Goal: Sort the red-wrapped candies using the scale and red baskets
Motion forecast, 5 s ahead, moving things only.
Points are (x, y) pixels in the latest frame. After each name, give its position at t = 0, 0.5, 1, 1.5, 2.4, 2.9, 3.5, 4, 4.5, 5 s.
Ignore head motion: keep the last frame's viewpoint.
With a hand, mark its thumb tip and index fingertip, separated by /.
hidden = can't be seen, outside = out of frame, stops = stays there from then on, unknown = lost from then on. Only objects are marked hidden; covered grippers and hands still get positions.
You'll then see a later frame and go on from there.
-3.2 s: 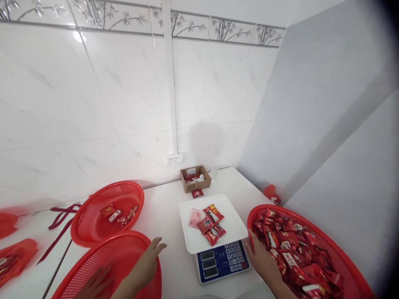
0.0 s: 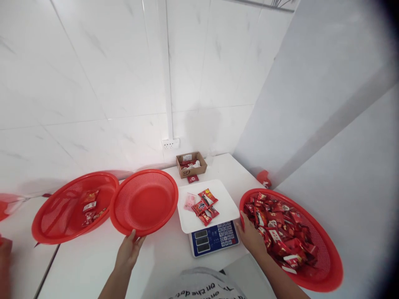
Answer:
red plastic basket: (145, 202) (145, 190) (148, 185) stops
bunch of pink and red candies: (195, 204) (195, 204) (195, 204) (195, 204) (205, 201) (180, 180) (176, 185) stops
bunch of red and yellow candy packets: (208, 205) (208, 205) (208, 205) (208, 205) (208, 205) (208, 205) (208, 198) (210, 202) (170, 185) (161, 187)
left hand: (135, 229)/(134, 228) (146, 212)/(146, 211) (153, 205)/(152, 204) (196, 207)/(191, 203) (204, 207)/(207, 200) (177, 178)/(173, 176) (221, 215)/(215, 193) (211, 208)/(217, 198) (180, 186)/(173, 178) (196, 204)/(191, 194)
right hand: (239, 222)/(241, 212) (239, 222)/(241, 212) (239, 223)/(241, 212) (240, 223)/(241, 212) (241, 225)/(240, 212) (242, 225)/(240, 212) (242, 225)/(240, 212) (242, 225)/(240, 212) (241, 224)/(240, 212) (250, 228)/(245, 214)

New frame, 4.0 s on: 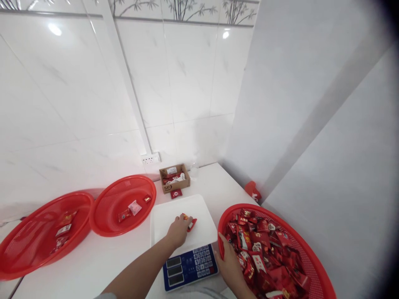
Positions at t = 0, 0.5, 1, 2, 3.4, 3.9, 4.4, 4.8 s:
bunch of red and yellow candy packets: (188, 222) (144, 204) (133, 208) stops
flat square red packet: hidden hidden hidden (243, 220) (172, 218) (168, 220) stops
red snack packet: hidden hidden hidden hidden (186, 231) (172, 240) stops
left hand: (185, 231)/(193, 218) (150, 207)/(145, 198) (165, 227)/(162, 215) (177, 244)/(179, 239) (184, 238)/(188, 227) (172, 244)/(173, 239) (170, 236)/(171, 226) (171, 239)/(171, 229)
right hand: (218, 250)/(219, 234) (217, 249)/(219, 234) (230, 253)/(226, 235) (235, 222)/(236, 221) (230, 255)/(227, 238) (231, 256)/(230, 251) (232, 265)/(224, 244) (237, 251)/(230, 245)

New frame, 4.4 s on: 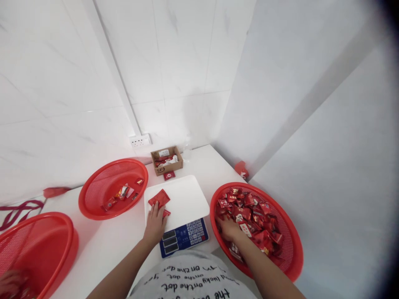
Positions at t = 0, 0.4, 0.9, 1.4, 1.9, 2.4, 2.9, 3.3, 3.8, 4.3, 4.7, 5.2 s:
small dark red and white candy: hidden hidden (234, 204) (175, 209) stops
red packet with gold lettering: hidden hidden hidden hidden hidden (223, 216) (205, 205) (180, 204) (180, 203) (179, 203) (180, 203) (182, 206)
slim red candy with white lettering: hidden hidden hidden hidden hidden hidden (207, 222) (194, 223) (186, 218) (183, 220) (183, 220) hidden
left hand: (165, 215)/(165, 206) (165, 217)/(166, 209) (167, 218)/(167, 209) (166, 221)/(166, 208) (166, 222)/(166, 209) (166, 222)/(166, 209) (167, 223)/(166, 209) (166, 224)/(166, 209) (169, 223)/(167, 209) (173, 229)/(179, 217) (176, 220)/(172, 205) (175, 204)/(182, 200)
right hand: (221, 233)/(215, 217) (226, 222)/(220, 218) (231, 207)/(230, 206) (214, 210)/(212, 202) (222, 228)/(221, 219) (221, 223)/(221, 218) (201, 210)/(205, 208) (189, 211)/(189, 200) (187, 219)/(184, 209) (185, 213)/(183, 201) (184, 209)/(184, 203) (185, 212)/(182, 213)

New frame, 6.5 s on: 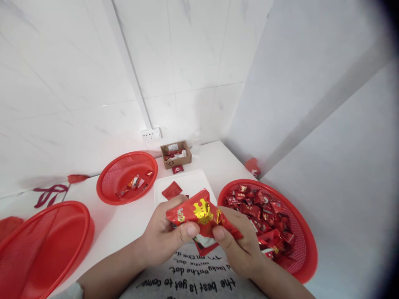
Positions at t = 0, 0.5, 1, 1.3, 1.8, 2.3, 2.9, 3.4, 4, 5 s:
red packet with gold lettering: (202, 217) (198, 212) (201, 212) (204, 208) (204, 207) (200, 213) (198, 210) (202, 200) stops
left hand: (195, 226)/(191, 226) (199, 218)/(200, 229) (204, 231)/(218, 225) (206, 226)/(220, 220) (209, 232)/(216, 228) (194, 211)/(194, 214) (202, 207)/(196, 213) (199, 203)/(199, 203) (200, 205)/(193, 210) (206, 211)/(203, 215)
right hand: (214, 229)/(210, 242) (211, 237)/(199, 236) (202, 228)/(195, 231) (207, 226)/(196, 230) (207, 215)/(200, 225) (198, 224)/(200, 230) (192, 221)/(197, 223) (203, 202)/(199, 210) (205, 203)/(197, 207) (201, 204)/(195, 203)

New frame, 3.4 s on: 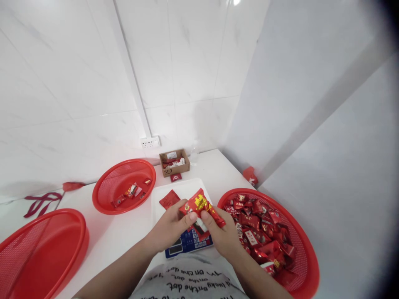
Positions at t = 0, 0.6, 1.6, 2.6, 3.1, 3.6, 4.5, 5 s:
red snack packet: hidden hidden (170, 219) (170, 219) (170, 219) (170, 219) (175, 219) (196, 230)
red packet with gold lettering: (200, 208) (197, 210) (197, 210) (196, 221) (194, 222) (192, 232) (199, 205) (199, 205)
left hand: (197, 212)/(197, 212) (198, 214)/(192, 219) (204, 220)/(202, 225) (199, 230)/(201, 238) (198, 229)/(205, 234) (192, 224)/(196, 230) (176, 224)/(175, 219) (196, 244)/(194, 234)
right hand: (201, 210)/(197, 219) (203, 212)/(195, 216) (199, 213)/(193, 213) (198, 227)/(194, 234) (196, 231)/(196, 241) (193, 243)/(194, 250) (195, 230)/(192, 228) (191, 236)/(189, 233)

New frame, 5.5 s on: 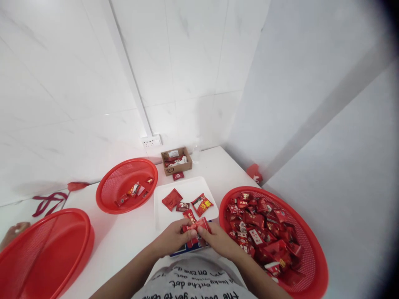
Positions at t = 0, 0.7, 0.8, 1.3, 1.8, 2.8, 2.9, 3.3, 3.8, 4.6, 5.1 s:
red snack packet: (198, 228) (200, 227) (200, 224) (182, 216) (175, 220) (172, 233) (171, 236) (151, 250) (133, 271) (144, 258) (162, 224)
left hand: (197, 231)/(197, 233) (200, 226)/(204, 233) (198, 222)/(205, 228) (187, 218)/(190, 229) (181, 217)/(191, 231) (180, 230)/(185, 248) (179, 233)/(183, 252) (165, 239)/(174, 258) (160, 258)/(166, 270) (164, 257)/(169, 267) (171, 224)/(172, 233)
right hand: (196, 227)/(197, 238) (198, 229)/(202, 237) (200, 224)/(200, 234) (184, 222)/(184, 231) (178, 226)/(181, 237) (180, 236)/(181, 258) (178, 238)/(179, 261) (159, 249)/(162, 264) (147, 271)/(148, 276) (154, 275)/(151, 276) (196, 218)/(195, 206)

